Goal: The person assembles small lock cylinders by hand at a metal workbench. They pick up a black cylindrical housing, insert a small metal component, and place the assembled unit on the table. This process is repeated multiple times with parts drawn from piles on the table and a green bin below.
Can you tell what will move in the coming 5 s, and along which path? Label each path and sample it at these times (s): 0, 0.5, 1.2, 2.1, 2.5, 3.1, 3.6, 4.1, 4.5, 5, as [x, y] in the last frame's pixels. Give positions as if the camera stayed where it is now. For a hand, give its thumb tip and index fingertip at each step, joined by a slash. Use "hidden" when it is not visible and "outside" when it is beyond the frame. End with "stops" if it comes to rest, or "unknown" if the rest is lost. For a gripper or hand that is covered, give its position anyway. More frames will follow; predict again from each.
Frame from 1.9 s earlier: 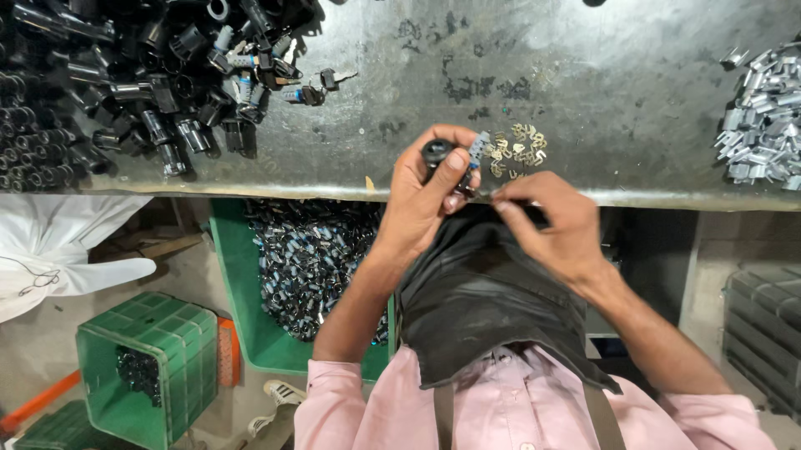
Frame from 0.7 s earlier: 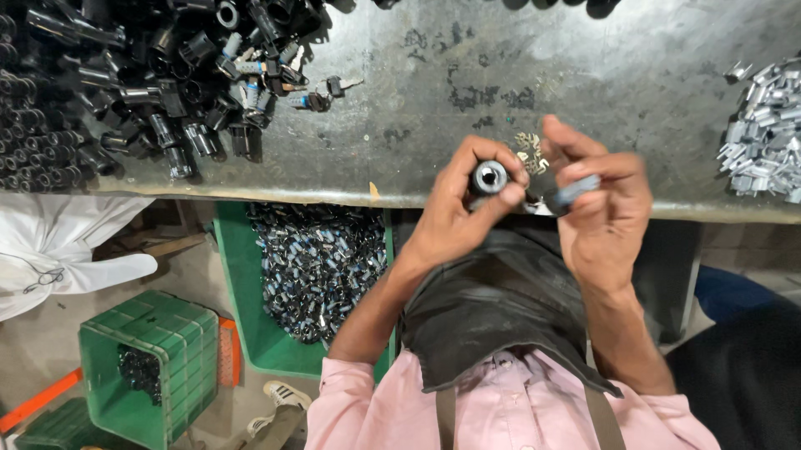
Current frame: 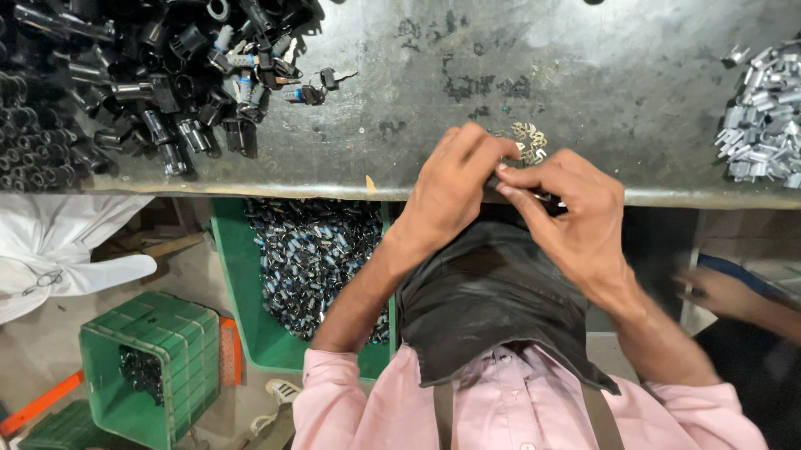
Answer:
black cylindrical lock housing: [493, 183] [500, 201] hidden hidden hidden hidden hidden hidden hidden hidden
grey lock plug with keys: [304, 94] [304, 94] [302, 102] [477, 174] [538, 178] [584, 136] [536, 172] [616, 239] hidden hidden
black cylindrical lock housing: hidden hidden hidden hidden hidden [517, 38] [511, 159] [599, 253] hidden hidden
left hand: [489, 171]/[511, 151] [497, 232]/[519, 157] [302, 114]/[292, 95] [464, 172]/[478, 160] [521, 161]/[505, 128] [524, 47]/[520, 16] [507, 152]/[524, 122] [503, 228]/[534, 185] [295, 98]/[293, 96] [244, 51]/[224, 40]
right hand: [512, 192]/[511, 174] [514, 204]/[515, 185] [467, 204]/[470, 164] [496, 178]/[509, 171] [549, 171]/[527, 154] [575, 145]/[560, 119] [524, 165]/[534, 149] [626, 232]/[620, 217] [511, 241]/[505, 214] [472, 213]/[469, 192]

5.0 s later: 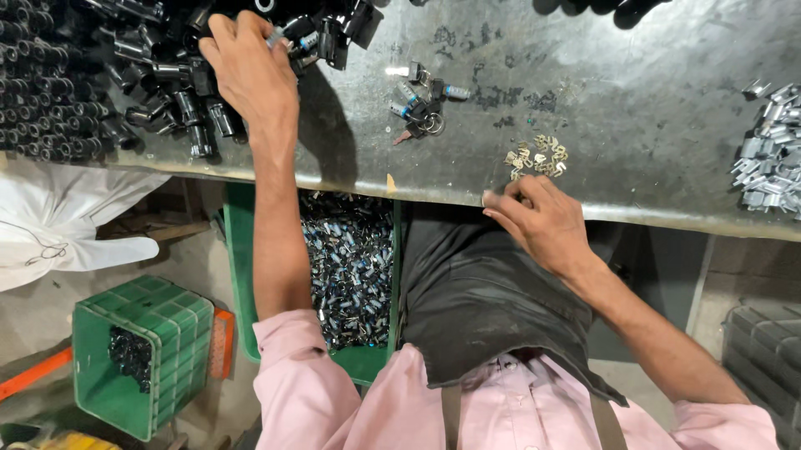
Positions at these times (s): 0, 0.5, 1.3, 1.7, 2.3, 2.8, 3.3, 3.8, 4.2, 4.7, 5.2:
grey lock plug with keys: [277, 39] [386, 125] [494, 251] hidden hidden hidden [491, 239] [516, 210] [524, 185] [535, 174] [619, 143]
left hand: [280, 43]/[263, 30] [392, 125]/[397, 109] [497, 259]/[498, 250] [502, 217]/[502, 196] [485, 222]/[481, 204] [493, 208]/[479, 185] [487, 239]/[497, 230] [505, 210]/[514, 202] [508, 190]/[518, 181] [530, 185]/[531, 172] unknown
right hand: [489, 217]/[488, 196] [515, 183]/[520, 173] [544, 169]/[546, 161] [575, 184]/[574, 175] [530, 271]/[530, 260] [540, 267]/[541, 261] [541, 252]/[542, 243] [542, 212]/[545, 202] [548, 189]/[557, 180] [549, 173]/[564, 160] [620, 153]/[606, 143]

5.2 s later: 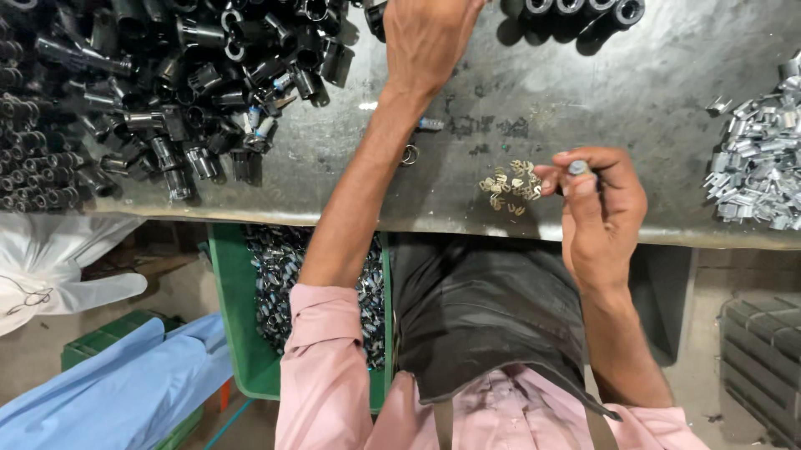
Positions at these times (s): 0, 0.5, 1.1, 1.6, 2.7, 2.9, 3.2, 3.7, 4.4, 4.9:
grey lock plug with keys: [578, 171] [501, 185] [555, 243] hidden hidden hidden hidden hidden hidden hidden
black cylindrical lock housing: hidden [484, 181] [537, 235] hidden hidden hidden hidden hidden hidden hidden
grey lock plug with keys: [427, 124] [427, 124] [427, 124] [425, 104] [451, 204] [460, 205] [472, 198] [502, 195] [500, 195] [515, 199]
right hand: [579, 181]/[566, 170] [511, 193]/[510, 172] [541, 252]/[548, 235] [503, 215]/[502, 189] [488, 213]/[484, 203] [488, 203]/[489, 190] [482, 199]/[497, 196] [512, 200]/[528, 198] [511, 199]/[526, 196] [523, 206]/[513, 186]

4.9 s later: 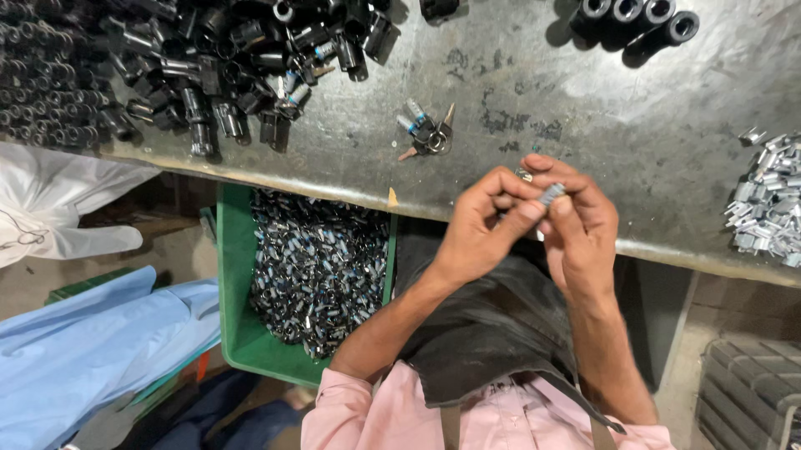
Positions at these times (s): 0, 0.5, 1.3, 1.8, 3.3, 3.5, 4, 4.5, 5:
grey lock plug with keys: [551, 196] [614, 190] [562, 218] [631, 286] hidden hidden hidden hidden hidden
black cylindrical lock housing: hidden hidden [541, 200] [613, 282] hidden hidden hidden hidden hidden
grey lock plug with keys: [418, 115] [418, 115] [418, 115] [418, 115] [479, 198] [489, 199] [547, 203] [594, 173] [540, 189]
black cylindrical lock housing: hidden hidden hidden hidden hidden hidden hidden outside [518, 186]
left hand: [541, 206]/[541, 200] outside [518, 207]/[533, 187] [448, 171]/[429, 176] [465, 184]/[489, 191] [470, 187]/[491, 189] [528, 169]/[524, 181] [519, 45]/[530, 2] [514, 188]/[538, 161]
right hand: [563, 202]/[553, 182] [616, 200]/[599, 188] [533, 214]/[558, 209] [614, 302]/[612, 263] [512, 196]/[520, 188] [504, 199]/[521, 194] [560, 197]/[544, 177] [601, 169]/[577, 158] [534, 206]/[541, 188]

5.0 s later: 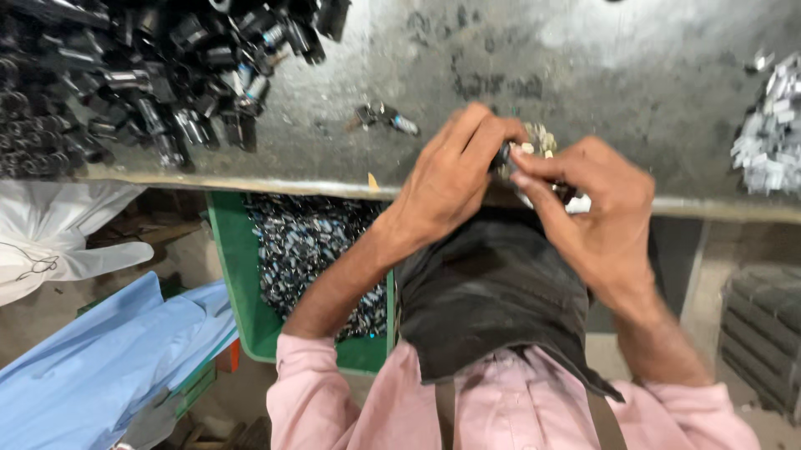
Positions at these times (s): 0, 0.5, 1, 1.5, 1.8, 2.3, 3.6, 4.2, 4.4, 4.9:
grey lock plug with keys: [526, 160] [534, 218] [530, 228] hidden hidden hidden hidden hidden hidden hidden
black cylindrical lock housing: [502, 159] [510, 202] [517, 222] [564, 247] hidden hidden hidden hidden hidden hidden
grey lock plug with keys: [398, 121] [398, 121] [398, 121] [404, 114] [399, 119] [417, 154] [616, 135] [621, 101] [605, 116] [544, 177]
black cylindrical lock housing: hidden hidden hidden hidden hidden hidden hidden [570, 39] [560, 72] [525, 164]
left hand: [499, 162]/[519, 130] [500, 192]/[510, 173] [495, 229]/[515, 179] [406, 125]/[411, 107] [413, 124]/[400, 111] [410, 165]/[422, 146] outside [584, 30]/[557, 9] [569, 90]/[566, 55] [511, 167]/[539, 136]
right hand: [522, 179]/[527, 159] [508, 210]/[522, 201] [510, 235]/[521, 218] [567, 219]/[560, 233] [601, 244]/[588, 224] [466, 209]/[473, 170] [626, 127]/[608, 119] [638, 105]/[613, 74] [611, 125]/[603, 88] [541, 184]/[549, 165]

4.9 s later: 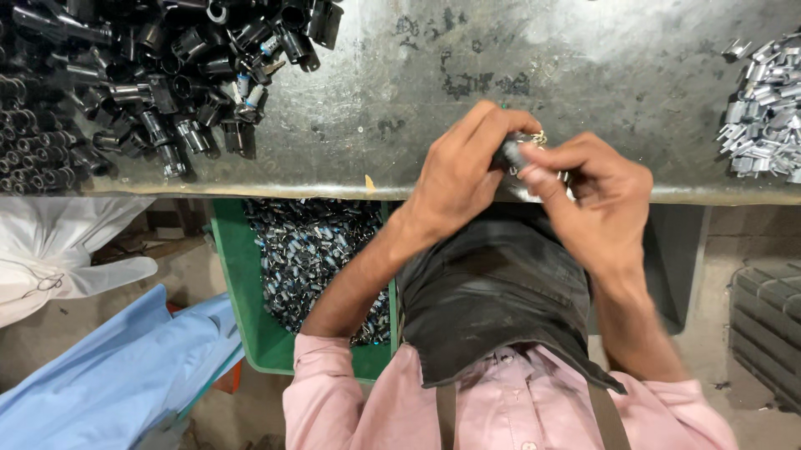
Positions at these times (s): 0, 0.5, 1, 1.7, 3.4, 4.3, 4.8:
black cylindrical lock housing: [511, 154] [487, 192] [606, 249] hidden hidden hidden hidden
grey lock plug with keys: hidden hidden hidden [350, 122] [580, 132] [592, 201] hidden
left hand: [497, 158]/[521, 124] [486, 188]/[495, 163] [274, 59]/[253, 41] [356, 128]/[355, 113] outside [517, 220]/[527, 184] [335, 127]/[320, 114]
right hand: [527, 173]/[533, 153] [499, 202]/[499, 190] [641, 273]/[632, 247] [510, 209]/[501, 182] [577, 127]/[557, 125] [545, 226]/[563, 198] [509, 216]/[511, 183]

